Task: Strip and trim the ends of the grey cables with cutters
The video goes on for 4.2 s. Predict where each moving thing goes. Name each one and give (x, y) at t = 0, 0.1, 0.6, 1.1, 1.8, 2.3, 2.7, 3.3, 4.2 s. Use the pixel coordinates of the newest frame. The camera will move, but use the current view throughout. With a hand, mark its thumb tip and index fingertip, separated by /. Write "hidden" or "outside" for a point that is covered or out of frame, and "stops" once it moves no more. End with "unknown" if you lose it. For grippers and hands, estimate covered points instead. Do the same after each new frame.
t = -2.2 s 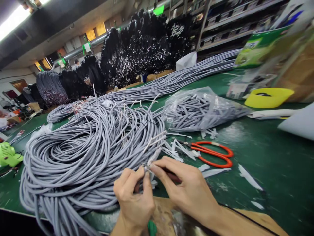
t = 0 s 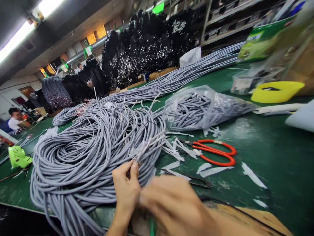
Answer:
grey cable with stripped end: (135, 162) (132, 165) (134, 166) (131, 167) (139, 169) (141, 170) (145, 170) stops
left hand: (135, 165)/(143, 171) (133, 163)/(141, 172) (136, 165)/(139, 182) (132, 165)/(138, 179) (137, 172)/(143, 173) (138, 173)/(144, 171) (143, 175)/(147, 172) (141, 175)/(139, 172) (142, 175)/(142, 171)
right hand: (152, 194)/(148, 204) (149, 170)/(145, 176) (145, 164)/(143, 172) (140, 163)/(139, 171) (158, 164)/(151, 167) (159, 167)/(151, 168) (156, 165)/(150, 170) (159, 162)/(154, 170) (154, 165)/(149, 171)

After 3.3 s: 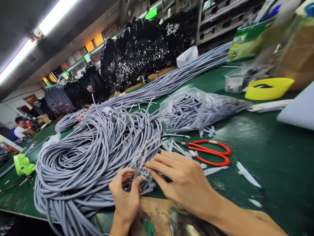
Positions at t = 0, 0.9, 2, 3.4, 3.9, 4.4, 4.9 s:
grey cable with stripped end: (139, 173) (139, 173) (133, 181) (137, 175) (138, 174) stops
left hand: (137, 176)/(135, 173) (137, 176)/(138, 172) (129, 178)/(111, 152) (135, 177)/(140, 172) (138, 178)/(143, 173) stops
right hand: (150, 163)/(147, 170) (147, 166)/(143, 172) (145, 162)/(149, 152) (150, 162)/(149, 166) (146, 170)/(143, 173) (146, 170)/(145, 176) (146, 170)/(146, 177)

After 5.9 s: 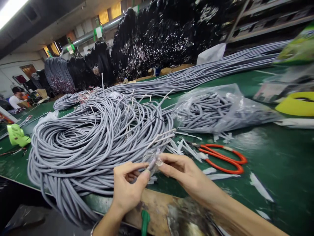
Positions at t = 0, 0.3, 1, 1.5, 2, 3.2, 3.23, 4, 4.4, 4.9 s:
grey cable with stripped end: (149, 168) (151, 163) (138, 170) (142, 174) (141, 171) (147, 163) (147, 163) (143, 169) (144, 161) (137, 162)
thin black pick tool: hidden hidden (176, 174) (166, 176) (172, 164) (178, 171) (178, 172) (170, 179) (189, 189) (173, 178)
left hand: (148, 171)/(152, 167) (148, 166)/(153, 161) (127, 149)/(130, 158) (123, 149)/(127, 157) (141, 156)/(139, 164) (150, 165)/(148, 164) (150, 165)/(149, 163) (139, 157)/(141, 164) (144, 159)/(144, 171) (140, 159)/(135, 175)
right hand: (155, 165)/(155, 171) (154, 166)/(154, 173) (151, 177)/(161, 174) (145, 169)/(148, 176) (155, 157)/(154, 161) (161, 153)/(166, 157) (159, 154)/(165, 158) (147, 167)/(156, 181) (160, 169)/(155, 177) (154, 165)/(150, 168)

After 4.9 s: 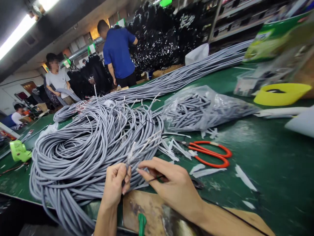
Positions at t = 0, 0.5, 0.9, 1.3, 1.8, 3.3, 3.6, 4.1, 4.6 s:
grey cable with stripped end: (127, 167) (131, 167) (135, 168) (134, 175) (124, 180) (133, 183) (133, 192) (146, 180) (148, 174)
thin black pick tool: (156, 178) (150, 176) (168, 153) hidden hidden (173, 200) (173, 198) (183, 196) (181, 171)
left hand: (128, 164)/(127, 179) (130, 166)/(132, 182) (137, 169)/(141, 178) (132, 163)/(133, 176) (106, 159)/(113, 168) (120, 173)/(127, 185) (116, 185)/(123, 200) (139, 198)/(149, 188) (150, 174)/(153, 179)
right hand: (140, 167)/(137, 171) (137, 163)/(137, 167) (145, 148)/(148, 153) (134, 171)/(139, 176) (140, 179)/(146, 188) (154, 173)/(150, 178) (154, 172)/(151, 179) (157, 169)/(151, 175) (153, 166)/(154, 175)

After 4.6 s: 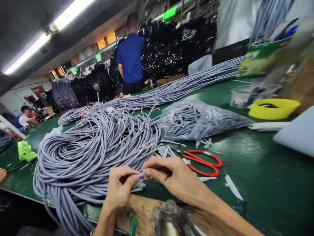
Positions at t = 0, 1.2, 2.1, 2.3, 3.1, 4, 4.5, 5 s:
grey cable with stripped end: (139, 175) (143, 171) (134, 169) (134, 169) (141, 174) (145, 178) (149, 185) (146, 186)
thin black pick tool: (167, 174) (162, 177) hidden hidden hidden (158, 179) (162, 177) (164, 175)
left hand: (140, 175)/(144, 181) (136, 174)/(147, 174) (132, 173)/(138, 172) (133, 174)/(140, 174) (136, 176)/(143, 175) (142, 179)/(150, 183) (145, 186)/(155, 189) (145, 185)/(153, 189)
right hand: (143, 168)/(144, 177) (145, 164)/(147, 176) (143, 168)/(141, 170) (144, 168)/(142, 169) (156, 167)/(150, 174) (148, 170)/(146, 176) (151, 171)/(148, 176) (151, 169)/(148, 174)

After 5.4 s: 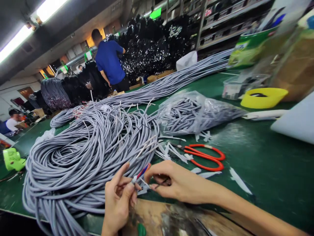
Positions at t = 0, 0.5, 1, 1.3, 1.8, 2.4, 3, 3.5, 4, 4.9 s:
grey cable with stripped end: (134, 181) (139, 183) (143, 186) (148, 192) (134, 179) (132, 190) (130, 191) (130, 192) (150, 195) (137, 190)
thin black pick tool: (161, 184) (163, 169) hidden hidden hidden hidden (169, 165) stops
black thread snips: hidden hidden hidden hidden (172, 181) (157, 170) (151, 192) (154, 188) (158, 192) (154, 187)
left hand: (132, 182)/(129, 163) (133, 182)/(128, 177) (140, 187)/(150, 186) (142, 191)/(152, 189) (132, 180)/(128, 172) (129, 193)/(137, 206) (136, 201)/(139, 216) (137, 203)/(140, 219) (148, 208)/(156, 229) (137, 202)/(141, 220)
right hand: (156, 186)/(147, 188) (150, 171)/(139, 164) (154, 177)/(148, 187) (139, 172)/(149, 182) (172, 172)/(170, 172) (164, 167)/(156, 168) (143, 188)/(155, 205) (145, 182)/(158, 201) (154, 191)/(152, 202) (139, 181)/(142, 193)

